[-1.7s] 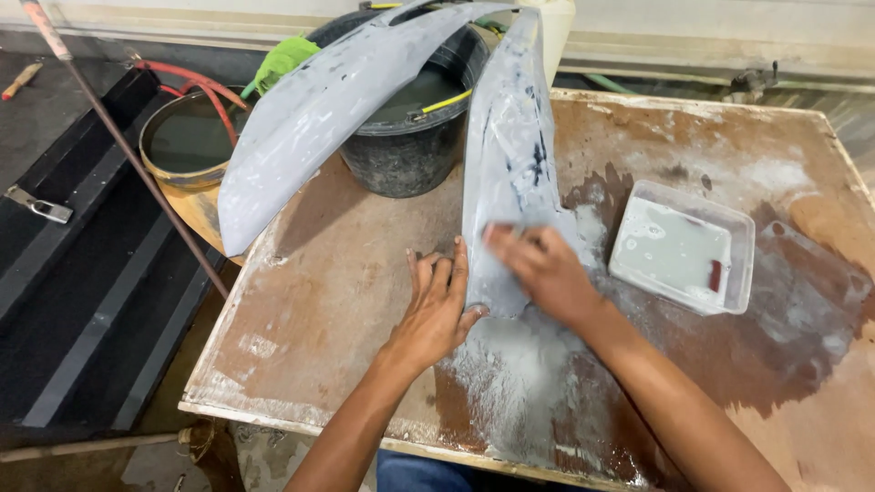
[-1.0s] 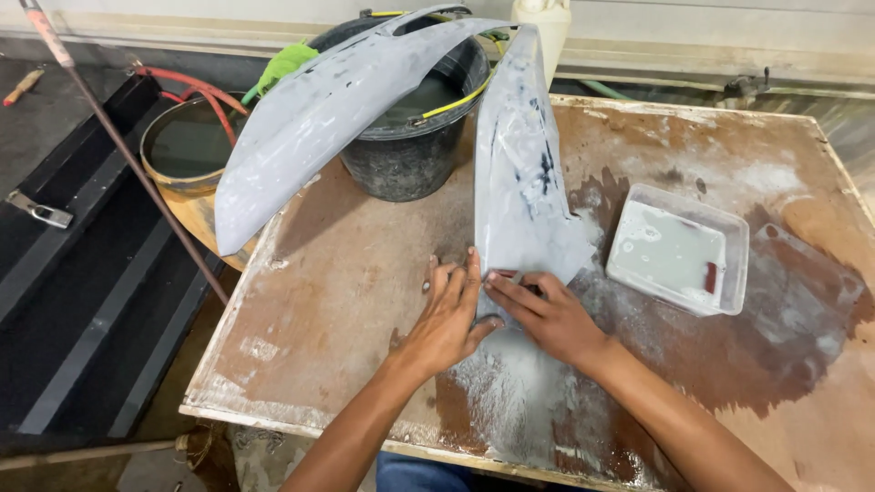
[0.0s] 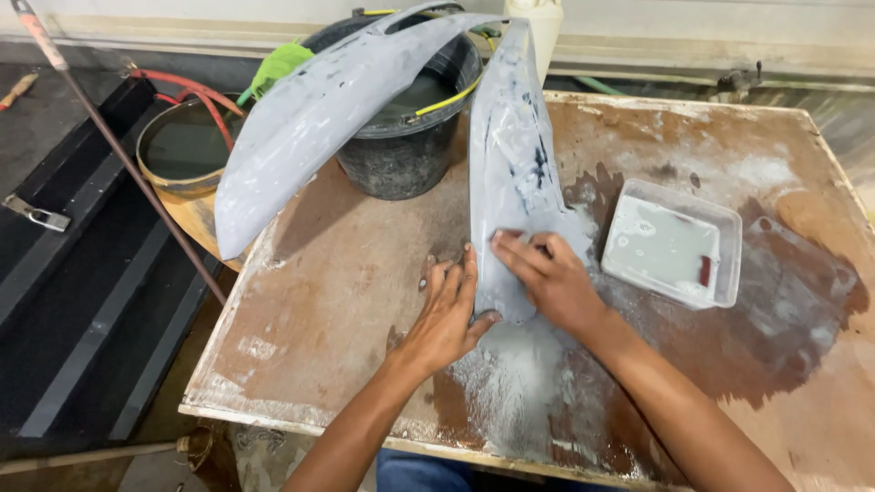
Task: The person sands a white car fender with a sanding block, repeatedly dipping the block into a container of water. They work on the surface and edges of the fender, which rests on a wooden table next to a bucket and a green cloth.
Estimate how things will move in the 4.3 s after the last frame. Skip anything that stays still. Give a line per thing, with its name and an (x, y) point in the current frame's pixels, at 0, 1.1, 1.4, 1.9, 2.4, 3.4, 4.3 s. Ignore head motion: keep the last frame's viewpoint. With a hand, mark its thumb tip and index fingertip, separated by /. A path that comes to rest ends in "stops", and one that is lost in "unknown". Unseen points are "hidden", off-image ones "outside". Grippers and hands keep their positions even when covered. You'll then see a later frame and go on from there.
small reddish sanding block: (510, 236) (502, 256) (502, 216) (498, 218) (497, 222) (494, 241) (501, 283)
right hand: (520, 261)/(490, 243) (515, 283)/(487, 268) (515, 248)/(484, 226) (510, 246)/(479, 226) (510, 251)/(484, 236) (507, 265)/(484, 252) (516, 307)/(487, 296)

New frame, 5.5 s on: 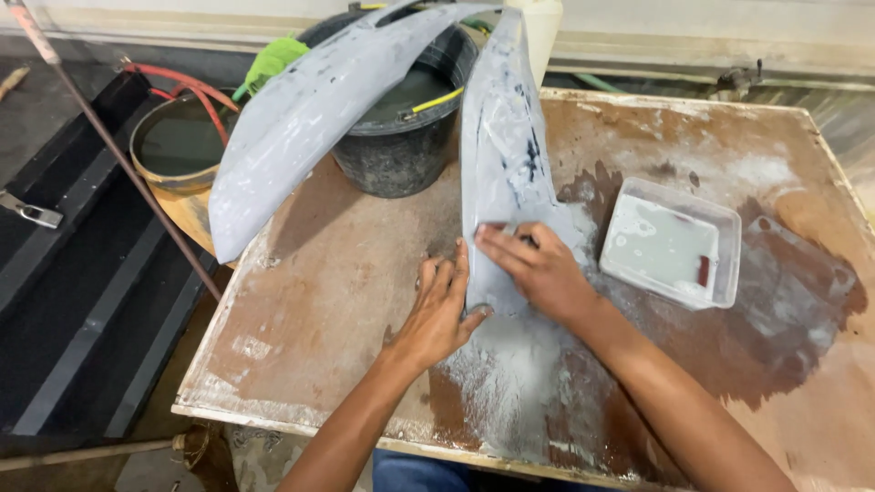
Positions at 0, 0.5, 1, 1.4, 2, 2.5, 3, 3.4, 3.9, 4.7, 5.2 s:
grey-white curved fender: (503, 145) (502, 146) (501, 146) (501, 146) (503, 145) (504, 146) (500, 146) (502, 145) (576, 166) (584, 183) (596, 199)
small reddish sanding block: (494, 230) (496, 222) (495, 219) (497, 257) (555, 166) (556, 166) (554, 169) (555, 178) (607, 220) (612, 244) (627, 258)
left hand: (486, 314)/(459, 244) (486, 314)/(460, 245) (487, 314)/(459, 246) (486, 311)/(459, 245) (490, 288)/(457, 226) (448, 215)/(429, 179) (341, 127)/(356, 45) (352, 122)/(368, 31) (432, 86)/(469, 8) (470, 82)/(521, 20) (538, 84)/(564, 45)
right hand: (506, 254)/(476, 240) (507, 251)/(478, 235) (509, 243)/(475, 229) (512, 281)/(489, 270) (561, 175)/(553, 163) (531, 170)/(542, 156) (536, 175)/(537, 162) (537, 183)/(540, 170) (591, 223)/(599, 209) (598, 235)/(594, 231) (615, 245)/(606, 240)

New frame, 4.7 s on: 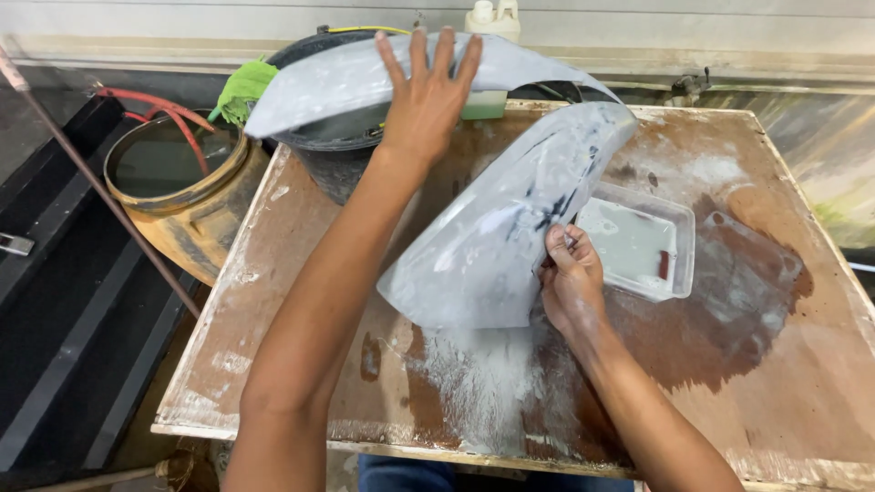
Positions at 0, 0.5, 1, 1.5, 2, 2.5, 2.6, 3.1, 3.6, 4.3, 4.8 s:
grey-white curved fender: (540, 184) (554, 200) (549, 195) (544, 206) (539, 204) (539, 194) (540, 192) (540, 193) (539, 192) (536, 189) (534, 179)
small reddish sanding block: (569, 242) (585, 254) (583, 250) (594, 255) (622, 241) (549, 201) (540, 207) (490, 238) (481, 239) (469, 240) (492, 217)
left hand: (430, 93)/(472, 34) (495, 93)/(516, 57) (497, 146)/(498, 100) (486, 261)/(458, 199) (475, 265)/(427, 211) (464, 234)/(454, 203) (458, 232)/(453, 204) (445, 239)/(451, 206) (439, 235)/(449, 208) (440, 234)/(449, 207) (434, 239)/(446, 210)
right hand: (555, 234)/(552, 230) (572, 242)/(564, 238) (573, 238)/(565, 242) (593, 247)/(592, 239) (623, 244)/(621, 234) (556, 209)/(543, 197) (523, 232)/(505, 219) (493, 271)/(474, 249) (509, 260)/(489, 234) (472, 270)/(456, 248) (513, 227)/(498, 204)

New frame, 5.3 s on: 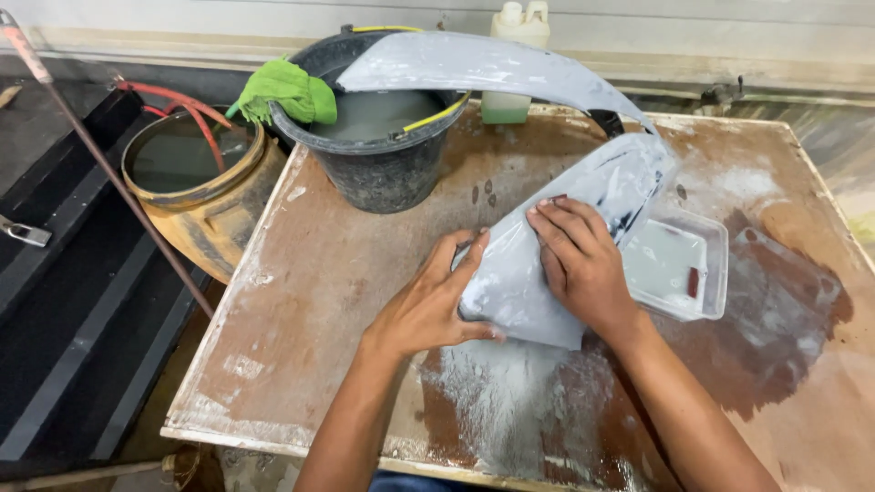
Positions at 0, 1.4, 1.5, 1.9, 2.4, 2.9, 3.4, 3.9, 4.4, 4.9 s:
small reddish sanding block: (544, 206) (548, 211) (548, 211) (559, 227) (546, 244) (534, 260) (548, 245) (534, 266) (538, 253) (527, 276)
left hand: (491, 337)/(488, 235) (490, 298)/(463, 240) (488, 297)/(461, 242) (504, 326)/(467, 238) (498, 321)/(462, 247) (493, 321)/(469, 236) (491, 318)/(473, 233) (496, 351)/(484, 234) (484, 346)/(485, 236) (478, 335)/(481, 245)
right hand: (541, 235)/(527, 214) (533, 261)/(511, 240) (543, 243)/(527, 220) (555, 258)/(541, 233) (550, 277)/(532, 253) (530, 296)/(516, 274) (550, 272)/(534, 251) (536, 299)/(518, 277) (535, 281)/(517, 261) (524, 303)/(507, 287)

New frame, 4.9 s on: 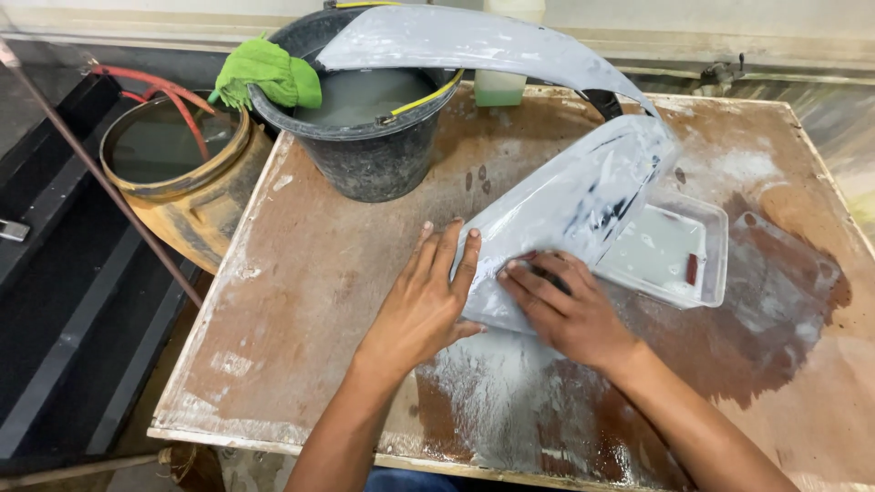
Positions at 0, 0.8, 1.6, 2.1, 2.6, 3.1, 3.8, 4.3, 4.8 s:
small reddish sanding block: (522, 268) (554, 218) hidden hidden (553, 221) (512, 257) (516, 251) (522, 246) (538, 219)
right hand: (520, 296)/(501, 279) (550, 252)/(534, 232) (529, 276)/(513, 256) (530, 283)/(514, 267) (548, 246)/(535, 223) (515, 292)/(496, 277) (530, 285)/(505, 259) (521, 274)/(512, 263) (554, 242)/(540, 227)

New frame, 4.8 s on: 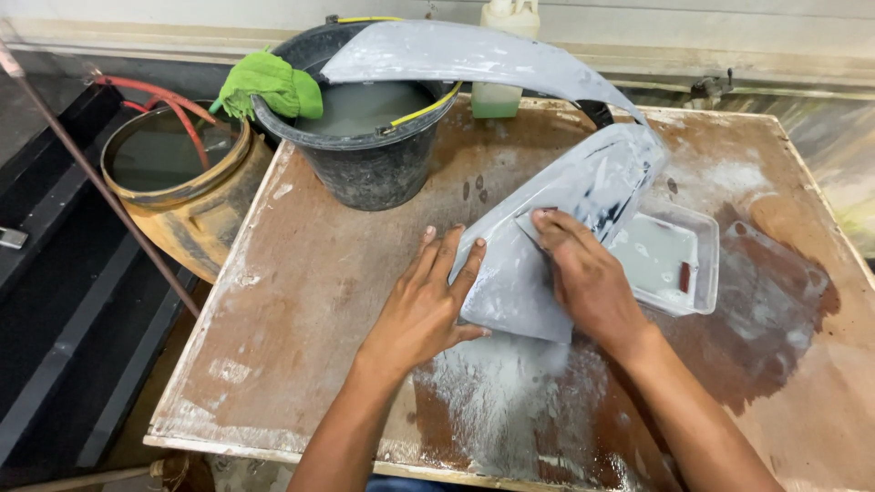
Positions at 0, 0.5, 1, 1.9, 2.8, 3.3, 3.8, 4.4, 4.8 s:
small reddish sanding block: (535, 223) (530, 232) (495, 270) (508, 252) (552, 223) (532, 248) (507, 280) (535, 239) (523, 257)
right hand: (550, 245)/(537, 231) (529, 263)/(516, 254) (509, 305)/(482, 285) (516, 279)/(497, 264) (544, 255)/(530, 235) (537, 281)/(519, 264) (517, 319)/(495, 296) (538, 283)/(524, 247) (527, 288)/(513, 274)

